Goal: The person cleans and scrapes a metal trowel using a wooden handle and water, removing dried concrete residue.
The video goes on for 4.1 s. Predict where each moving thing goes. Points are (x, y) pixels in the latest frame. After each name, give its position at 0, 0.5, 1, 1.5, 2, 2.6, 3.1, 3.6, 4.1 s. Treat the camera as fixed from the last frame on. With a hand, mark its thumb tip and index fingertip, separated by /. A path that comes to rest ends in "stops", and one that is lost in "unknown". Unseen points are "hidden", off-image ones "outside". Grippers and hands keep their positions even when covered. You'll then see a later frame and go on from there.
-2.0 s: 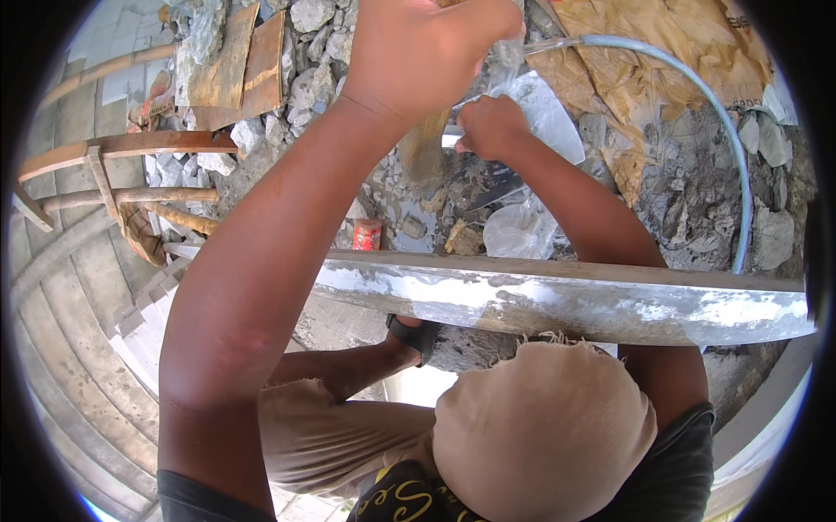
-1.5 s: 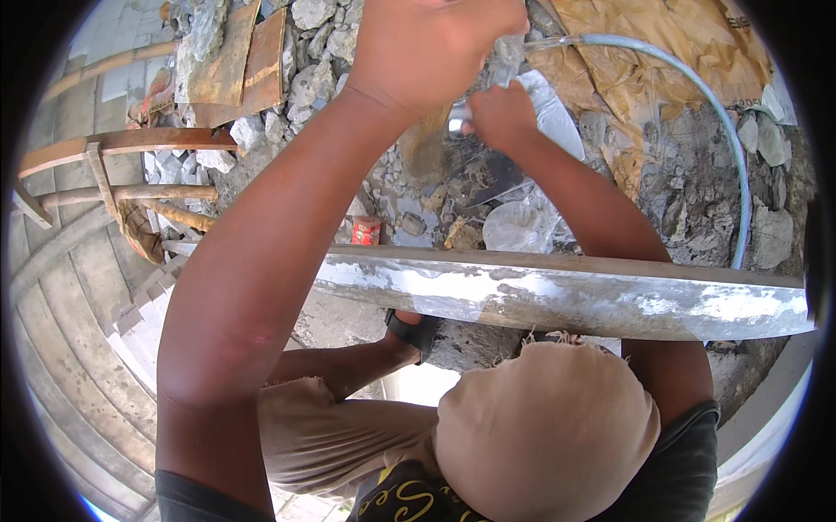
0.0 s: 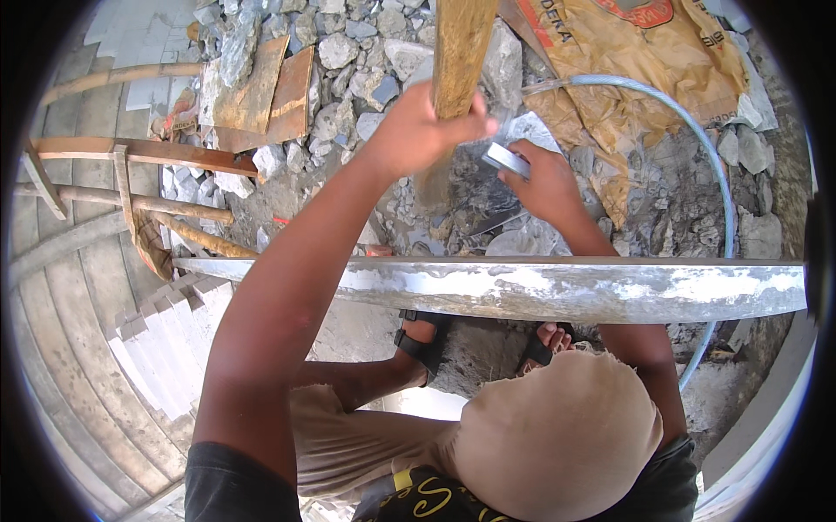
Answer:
hoe with wooden handle and metal blade: (441, 146) (453, 117) (447, 121) (451, 123) (429, 121) (426, 97) (467, 102) (399, 110) (447, 114)
small ridged metal scraper: (507, 161) (554, 168) stops
light blue water hose: (688, 117) (696, 129) (677, 171) (677, 182) (678, 189) (688, 197) (712, 200) (680, 201) (691, 199)
left hand: (495, 132)/(481, 118) (421, 204)/(426, 182) (434, 203)/(428, 177) (428, 198)/(414, 175) (417, 189)/(414, 160) (435, 184)/(435, 159) (469, 139)/(464, 113) (421, 204)/(423, 184) (422, 172)/(447, 149)
right hand: (499, 173)/(510, 156) (625, 98)/(629, 85) (582, 159)/(580, 137) (582, 164)/(581, 140) (584, 176)/(584, 153) (589, 167)/(591, 140) (626, 132)/(632, 105) (578, 188)/(578, 166) (600, 178)/(599, 152)

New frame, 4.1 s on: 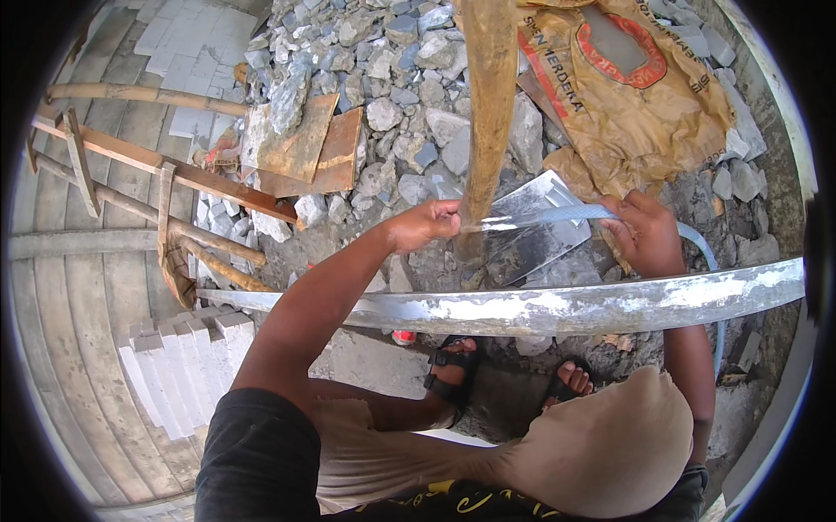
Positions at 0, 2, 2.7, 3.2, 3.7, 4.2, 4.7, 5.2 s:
hoe with wooden handle and metal blade: (483, 176) (433, 203) (470, 188) (469, 152) (431, 146) (525, 151) (524, 158) (536, 147)
small ridged metal scraper: (564, 200) (564, 200) (564, 200) (558, 190) (642, 196) (619, 191) (602, 200) (617, 187)
light blue water hose: (684, 231) (668, 259) (679, 256) (677, 242) stops
left hand: (463, 224)/(481, 208) (457, 271)/(465, 237) (460, 251)/(459, 233) (453, 196)/(439, 193) (450, 97)/(451, 114) (535, 101)/(539, 117) (530, 113)/(526, 123) (544, 92)/(545, 107)
right hand: (608, 224)/(606, 203) (578, 268)/(577, 247) (582, 290)/(590, 274) (554, 214)/(552, 199) (624, 195)/(620, 197) (556, 212)/(588, 183) (542, 209)/(576, 181) (581, 172)/(593, 174)

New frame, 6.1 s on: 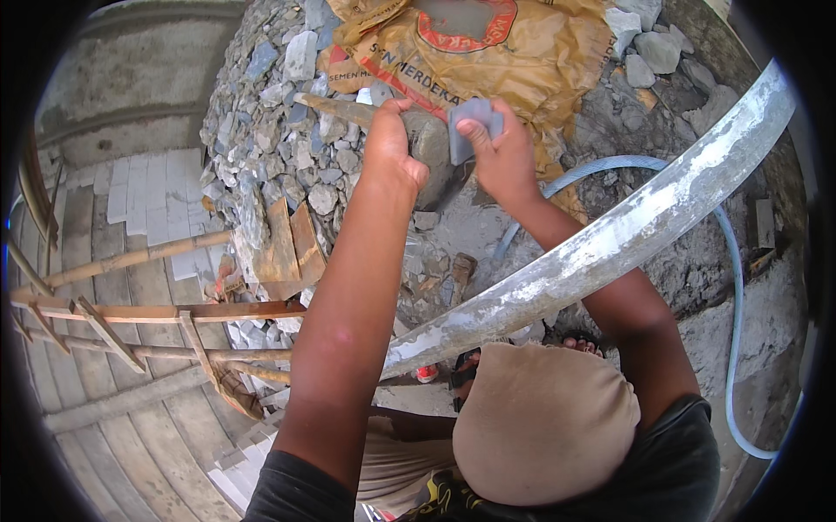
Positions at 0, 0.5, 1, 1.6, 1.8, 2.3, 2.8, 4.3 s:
small ridged metal scraper: (472, 129) (465, 164) (453, 166) (462, 163) (468, 143) (475, 139) (458, 145) (474, 160)
right hand: (453, 123)/(472, 120) (452, 154)/(476, 147) (441, 161)/(467, 154) (449, 153)/(475, 149) (450, 139)/(475, 138) (456, 140)/(483, 139) (443, 142)/(470, 139) (462, 139)/(466, 141)

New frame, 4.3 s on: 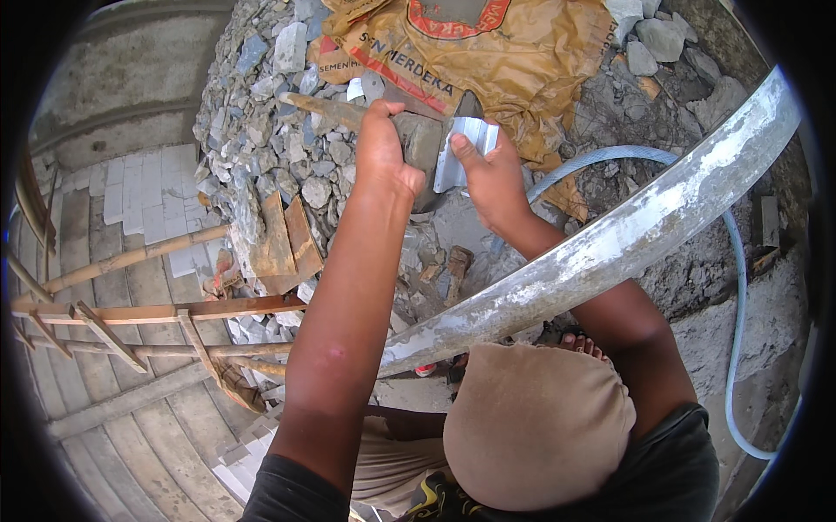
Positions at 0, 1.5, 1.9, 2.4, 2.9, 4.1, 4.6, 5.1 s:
hoe with wooden handle and metal blade: (417, 141) (422, 149) (425, 150) (422, 157) (427, 150) (426, 141) (426, 131) (426, 124)
small ridged metal scraper: (465, 151) (488, 129) (493, 129) (492, 114) (479, 137) (486, 130) (468, 157) (460, 171)
left hand: (401, 99)/(425, 99) (399, 106)/(423, 110) (400, 108)/(421, 113) (395, 117)/(414, 122) (400, 109)/(420, 112) (403, 96)/(421, 98) (401, 87)/(413, 86) (402, 85)/(417, 84)
right hand: (453, 130)/(457, 131) (473, 114)/(481, 110) (480, 114)/(482, 113) (476, 107)/(485, 105) (463, 133)/(482, 125) (472, 123)/(494, 125) (454, 161)/(476, 157) (448, 166)/(468, 166)

